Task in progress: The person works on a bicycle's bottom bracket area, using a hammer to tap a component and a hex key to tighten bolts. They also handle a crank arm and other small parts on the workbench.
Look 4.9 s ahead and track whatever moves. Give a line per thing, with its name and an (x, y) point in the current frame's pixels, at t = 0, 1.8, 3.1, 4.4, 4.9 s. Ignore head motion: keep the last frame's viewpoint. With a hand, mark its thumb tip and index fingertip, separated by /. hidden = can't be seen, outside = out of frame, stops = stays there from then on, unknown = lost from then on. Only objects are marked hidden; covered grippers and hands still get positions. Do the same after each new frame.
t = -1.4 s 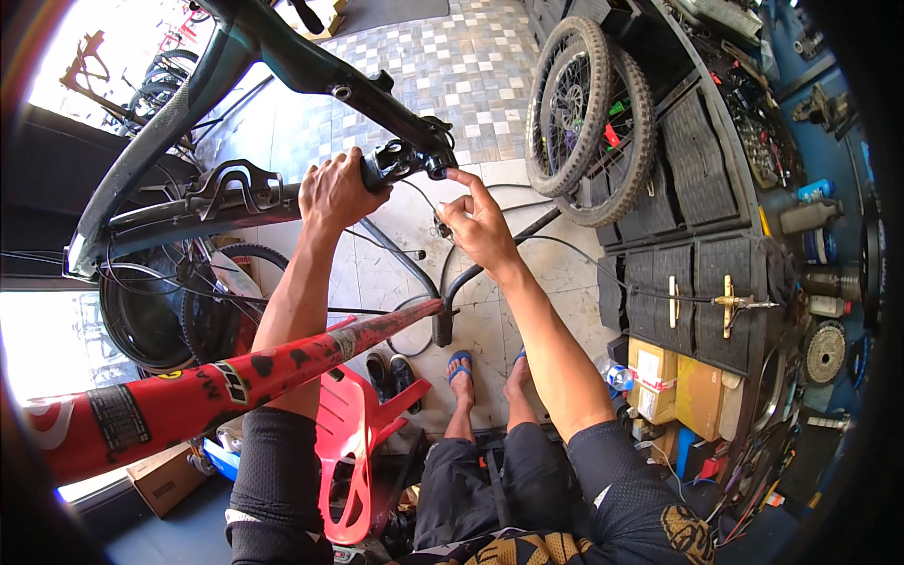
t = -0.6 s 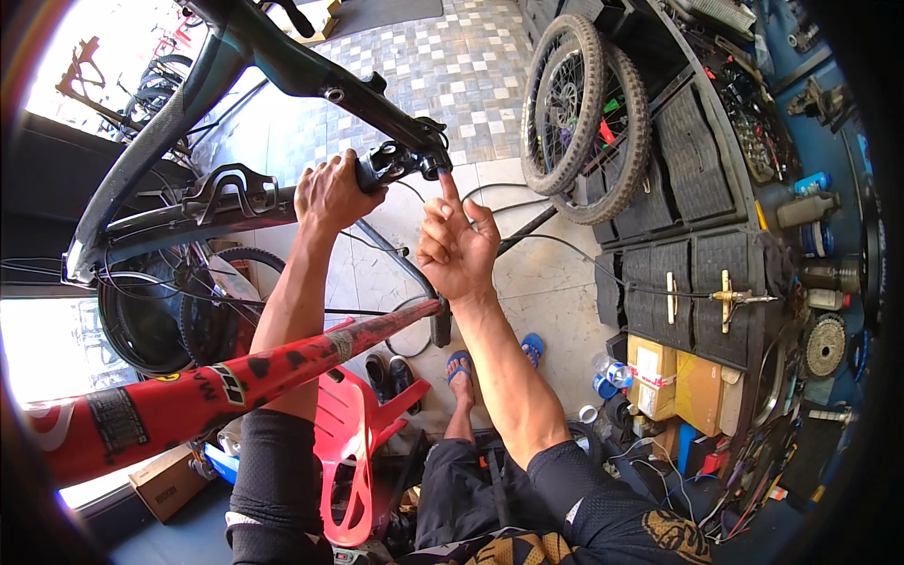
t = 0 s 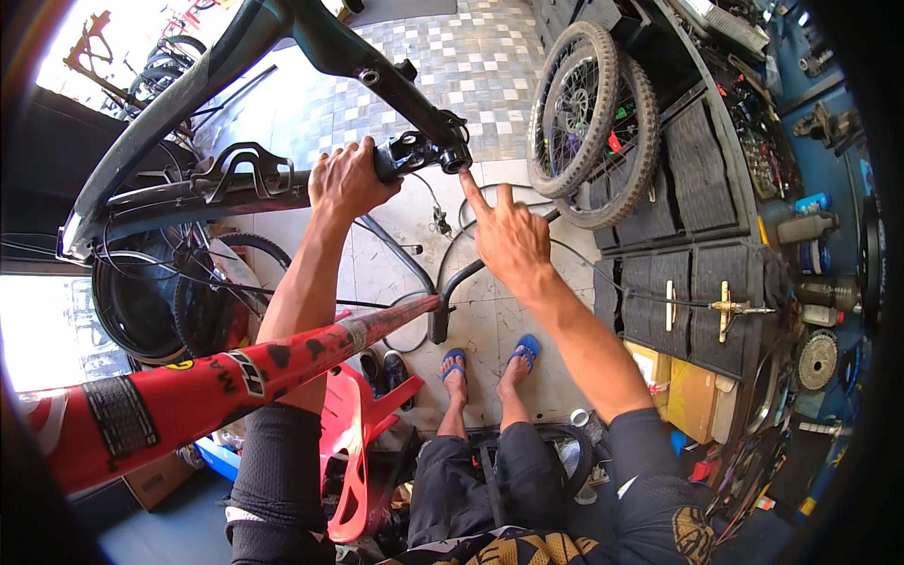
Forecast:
left hand: (396, 182)/(367, 155) (318, 266)/(302, 241) (485, 341)/(478, 361) (504, 351)/(489, 363) (505, 345)/(491, 358)
right hand: (490, 223)/(468, 176) (643, 306)/(649, 305) (735, 169)/(737, 156) (750, 147)/(761, 142) (755, 183)/(759, 179)

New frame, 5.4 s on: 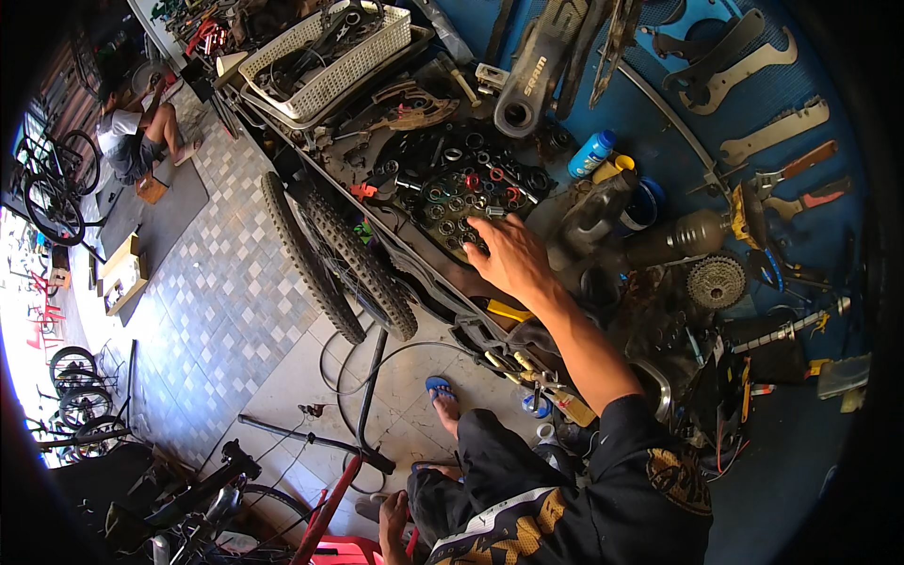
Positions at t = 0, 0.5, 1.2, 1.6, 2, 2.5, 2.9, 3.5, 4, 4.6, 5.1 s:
left hand: (404, 493)/(406, 496) (400, 486)/(400, 488) (368, 273)/(365, 263) (408, 165)/(387, 140) (402, 150)/(387, 140) (396, 146)/(383, 136) (446, 161)/(452, 148) (430, 114)/(434, 106) (449, 133)/(461, 105) (447, 136)/(456, 112) (448, 145)/(461, 123)
right hand: (469, 245)/(473, 221) (459, 263)/(463, 238) (540, 358)/(542, 328) (517, 398)/(525, 371) (518, 408)/(529, 383) (517, 409)/(527, 384) (505, 410)/(515, 384) (515, 411)/(526, 388) (518, 412)/(530, 384) (543, 409)/(557, 393) (537, 412)/(547, 409)

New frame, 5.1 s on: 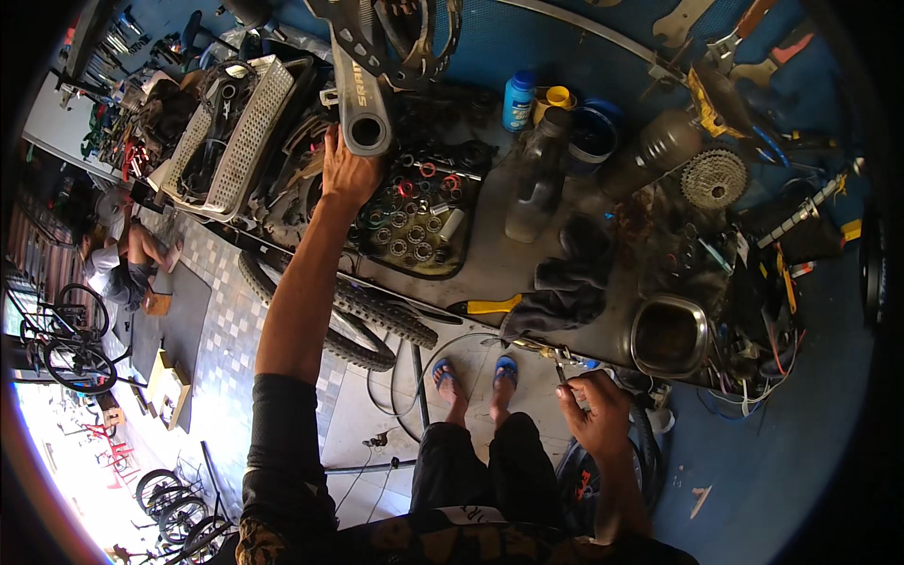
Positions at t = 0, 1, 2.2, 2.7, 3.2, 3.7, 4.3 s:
dark plastic oil jug: (538, 177) (538, 177) (538, 177) (538, 177) (538, 177) (572, 158) (567, 148)
left hand: (375, 159)/(378, 131) (481, 349)/(487, 336) (539, 343)/(545, 335) (531, 348)/(538, 340) (492, 359)/(499, 345) (447, 354)/(454, 344) (415, 356)/(417, 344)
right hand: (559, 393)/(569, 388) (599, 310)/(604, 286) (624, 376)/(631, 376) (608, 360)/(630, 355) (499, 242)/(578, 182) (565, 199)/(604, 179) (515, 188)/(515, 155)

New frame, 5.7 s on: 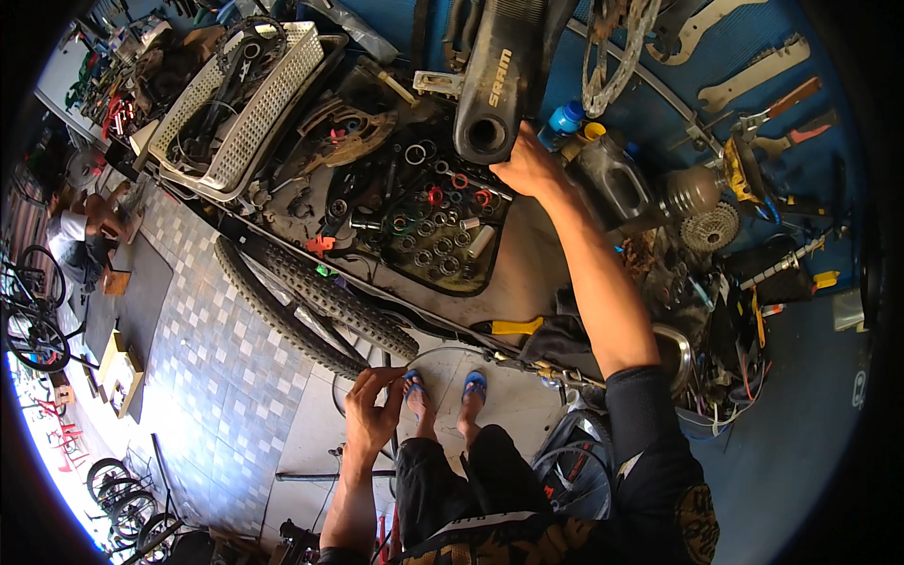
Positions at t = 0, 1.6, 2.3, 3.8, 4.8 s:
left hand: (399, 380)/(401, 370) (396, 382)/(398, 371) (391, 380)/(393, 369) (341, 207)/(308, 181) (335, 167)/(337, 136)
right hand: (491, 160)/(488, 137) (469, 188)/(450, 179) (480, 254)/(471, 252) unknown

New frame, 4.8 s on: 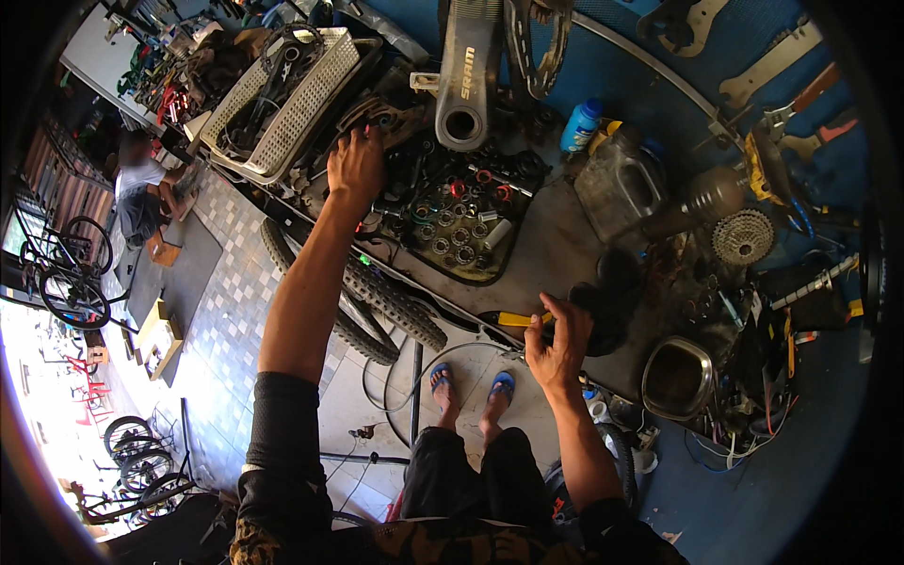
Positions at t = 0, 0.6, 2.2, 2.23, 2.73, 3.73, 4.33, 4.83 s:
left hand: (370, 159)/(373, 132) (363, 147)/(368, 132) (371, 173)/(380, 131) (372, 174)/(382, 130) (449, 163)/(446, 141) (532, 224)/(523, 172) (487, 243)/(471, 206) (489, 230)/(467, 195)

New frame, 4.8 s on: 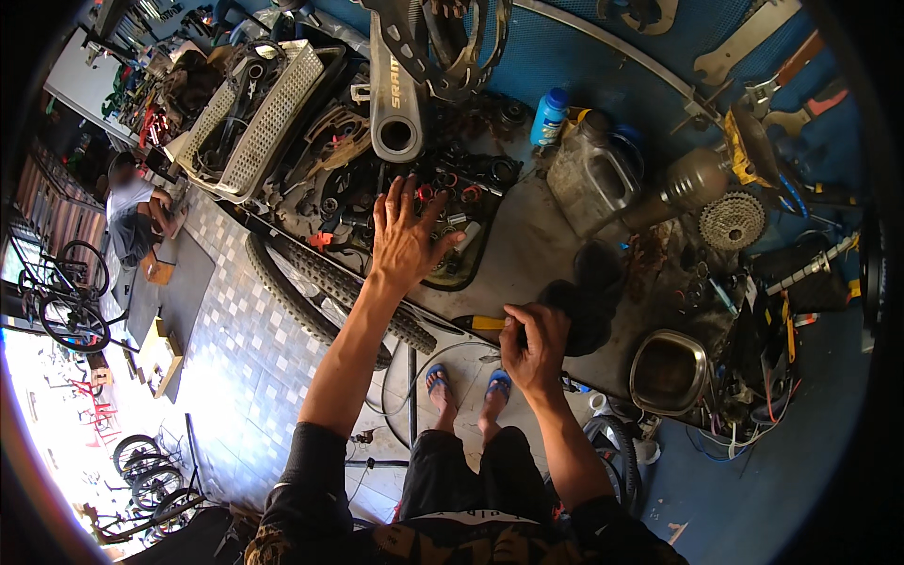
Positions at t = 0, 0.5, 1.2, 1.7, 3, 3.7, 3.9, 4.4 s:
left hand: (461, 232)/(438, 198) (400, 201)/(386, 178) (401, 192)/(402, 148) (377, 150)/(371, 134) (398, 160)/(392, 121) (400, 118)/(404, 104) (396, 114)/(400, 104) (409, 133)/(412, 121)

